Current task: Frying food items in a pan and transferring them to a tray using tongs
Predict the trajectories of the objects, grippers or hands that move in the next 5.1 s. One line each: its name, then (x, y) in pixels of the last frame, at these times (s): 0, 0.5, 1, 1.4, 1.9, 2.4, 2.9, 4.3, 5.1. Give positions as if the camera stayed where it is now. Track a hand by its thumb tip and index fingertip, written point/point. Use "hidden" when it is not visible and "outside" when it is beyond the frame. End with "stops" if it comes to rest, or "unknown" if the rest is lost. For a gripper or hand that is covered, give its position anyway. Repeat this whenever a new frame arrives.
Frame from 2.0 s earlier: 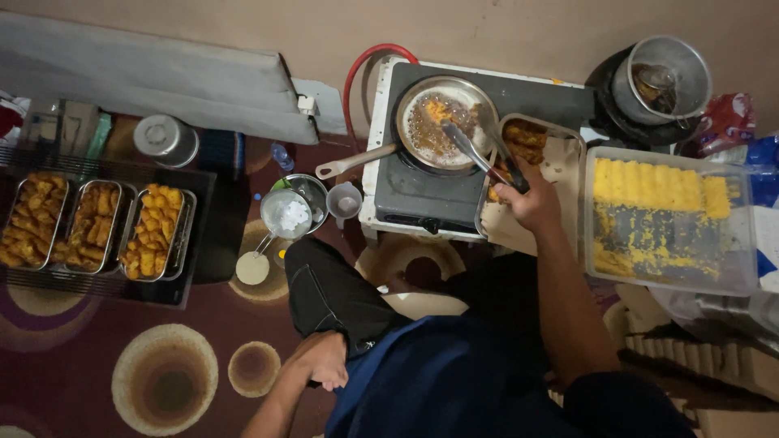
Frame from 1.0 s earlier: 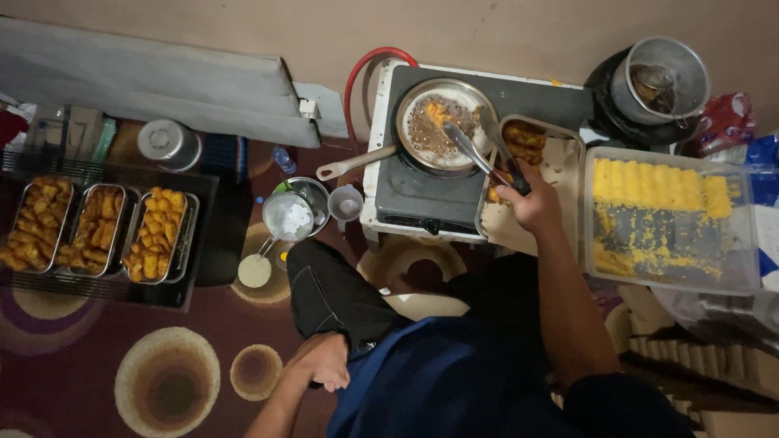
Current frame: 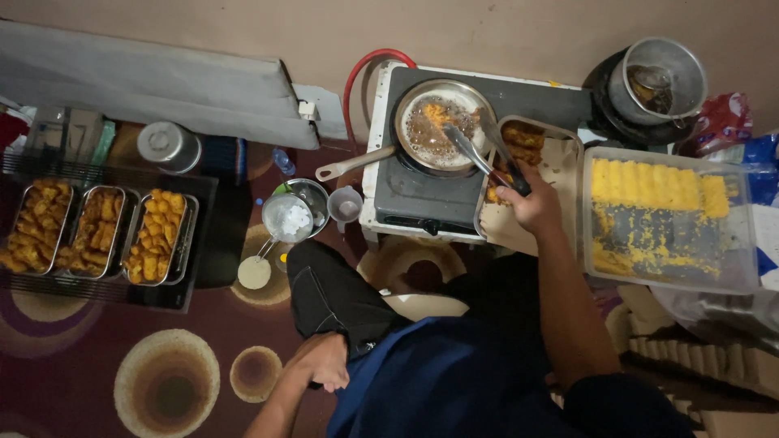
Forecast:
metal tongs with black and red handles: (491, 157) (489, 157) (485, 159) (486, 157) (489, 155) (500, 152) (573, 168) (532, 201) (531, 210)
left hand: (348, 377)/(345, 381) (342, 383)/(339, 389) (347, 380)/(340, 387) (337, 386)/(338, 390) (343, 381)/(341, 384) (343, 375)/(339, 385) (304, 400)/(313, 410) (342, 362)/(343, 364) (355, 355)/(355, 357)
right hand: (499, 187)/(518, 161) (496, 185)/(516, 160) (491, 190)/(502, 161) (491, 189)/(507, 162) (495, 186)/(516, 158) (498, 183)/(521, 155) (568, 211)/(586, 191) (503, 251)/(504, 232) (417, 293)/(412, 282)

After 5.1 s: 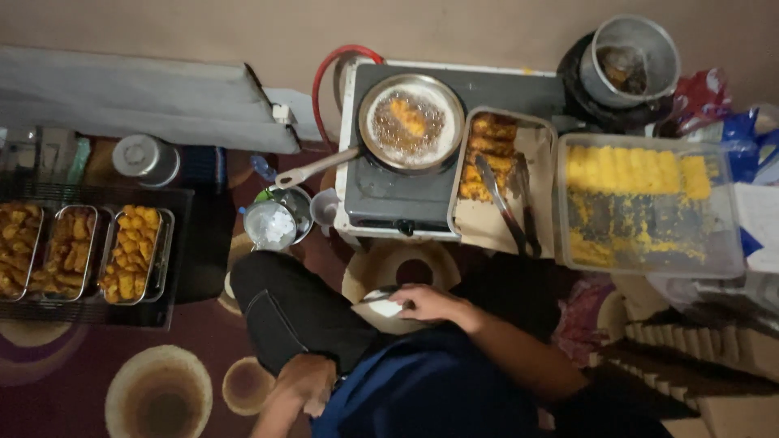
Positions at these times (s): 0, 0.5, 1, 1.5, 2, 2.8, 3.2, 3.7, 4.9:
left hand: (346, 366)/(346, 368) (384, 361)/(392, 333) (418, 304)/(410, 293) (412, 310)/(400, 295) (411, 312)/(393, 301) (419, 309)/(416, 296) (414, 306)/(411, 295) (386, 291)/(383, 290) (390, 310)/(378, 290)
right hand: (403, 299)/(398, 289) (407, 291)/(407, 279) (406, 291)/(408, 282) (408, 290)/(407, 283) (407, 291)/(406, 284) (406, 309)/(414, 297) (410, 315)/(419, 308) (417, 302)/(416, 303) (415, 300)/(417, 298)

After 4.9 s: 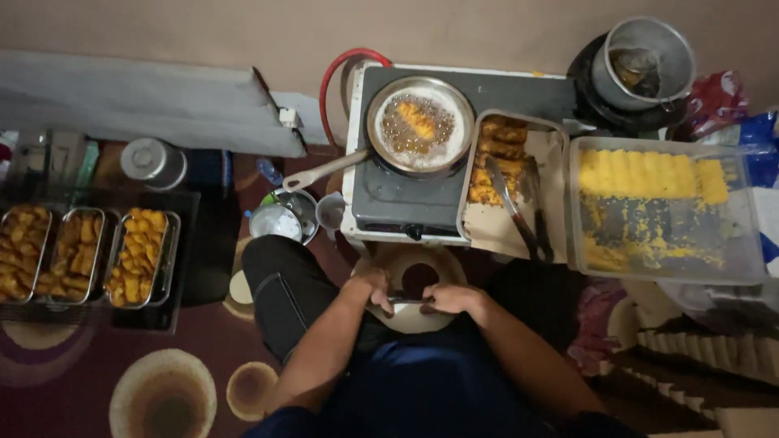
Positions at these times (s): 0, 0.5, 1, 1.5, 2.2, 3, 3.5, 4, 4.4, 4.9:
left hand: (394, 316)/(381, 295) (410, 302)/(384, 290) (405, 298)/(383, 290) (440, 300)/(415, 274) (467, 319)/(460, 255) (432, 288)/(425, 289) (423, 287)/(418, 290) (421, 314)/(410, 313) (415, 284)/(411, 298) (421, 296)/(414, 286)
right hand: (420, 305)/(421, 303) (419, 307)/(420, 304) (420, 304)/(418, 301) (416, 286)/(412, 282) (451, 233)/(408, 244) (426, 245)/(420, 269) (396, 267)/(416, 277) (402, 296)/(417, 302) (397, 290)/(405, 286) (398, 287)/(407, 280)

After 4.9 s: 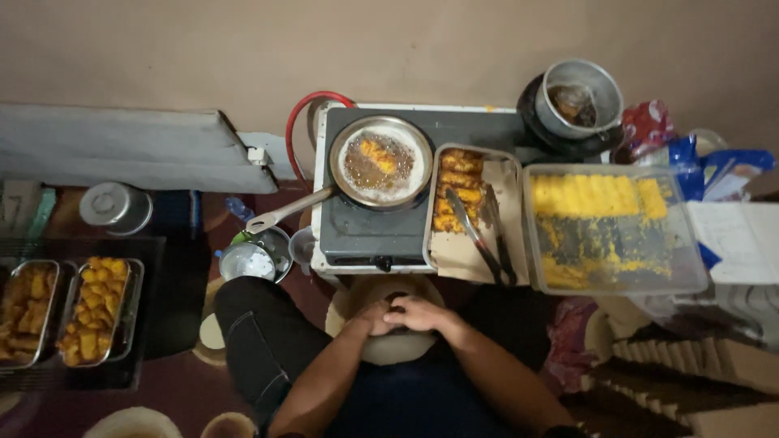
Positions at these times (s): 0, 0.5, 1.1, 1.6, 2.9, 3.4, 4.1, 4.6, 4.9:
metal tongs with black and red handles: (486, 234) (486, 234) (486, 234) (486, 234) (486, 234) (486, 234) (490, 222) (438, 176) (409, 168)
left hand: (403, 325)/(395, 315) (400, 328)/(390, 313) (403, 328)/(393, 319) (399, 328)/(392, 319) (400, 327)/(395, 321) (395, 334)/(387, 322) (380, 331)/(362, 321) (385, 329)/(362, 322) (380, 327)/(366, 316)
right hand: (378, 317)/(387, 309) (383, 320)/(390, 314) (384, 319)/(389, 312) (386, 318)/(391, 313) (384, 318)/(390, 313) (400, 329)/(396, 319) (487, 251)/(501, 242) (444, 204)/(465, 182) (427, 194)/(433, 163)

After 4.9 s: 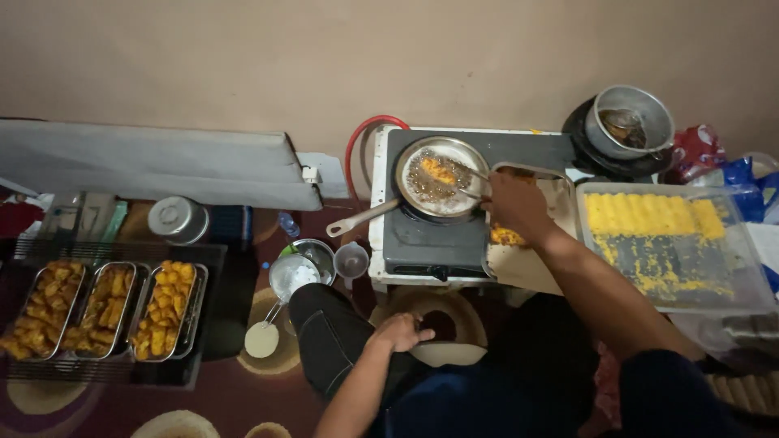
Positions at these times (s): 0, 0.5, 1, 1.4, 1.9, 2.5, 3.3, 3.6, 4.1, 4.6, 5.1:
right hand: (486, 205)/(491, 177) (474, 200)/(487, 179) (482, 192)/(488, 175) (490, 192)/(493, 160) (490, 190)/(491, 158) (476, 183)/(482, 165) (481, 199)/(486, 175) (479, 206)/(475, 178) (488, 194)/(487, 157) (487, 201)/(498, 170) (475, 197)/(492, 185)

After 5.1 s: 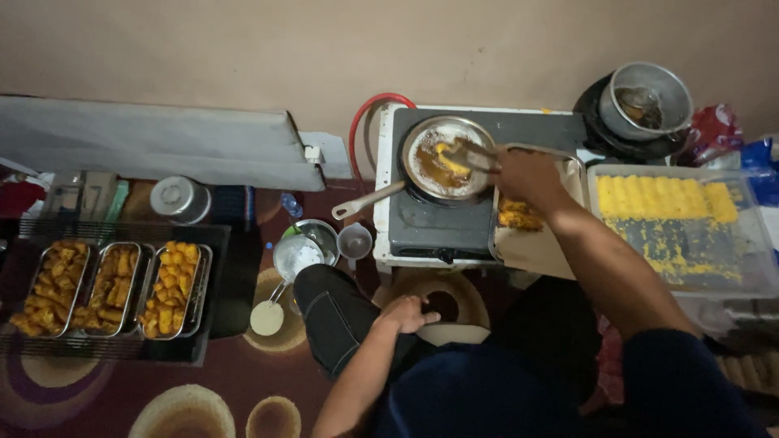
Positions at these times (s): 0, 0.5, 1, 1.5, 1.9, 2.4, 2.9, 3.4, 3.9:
metal tongs with black and red handles: (480, 158) (468, 160) (465, 158) (465, 135) (461, 129) (478, 166) (480, 156) (475, 159) (484, 148)
right hand: (486, 178)/(503, 165) (481, 175)/(481, 159) (472, 166)/(468, 148) (473, 146)/(489, 147) (470, 148)/(478, 125) (492, 185)/(497, 151) (494, 173)/(495, 133) (483, 172)/(488, 139) (491, 169)/(501, 129)

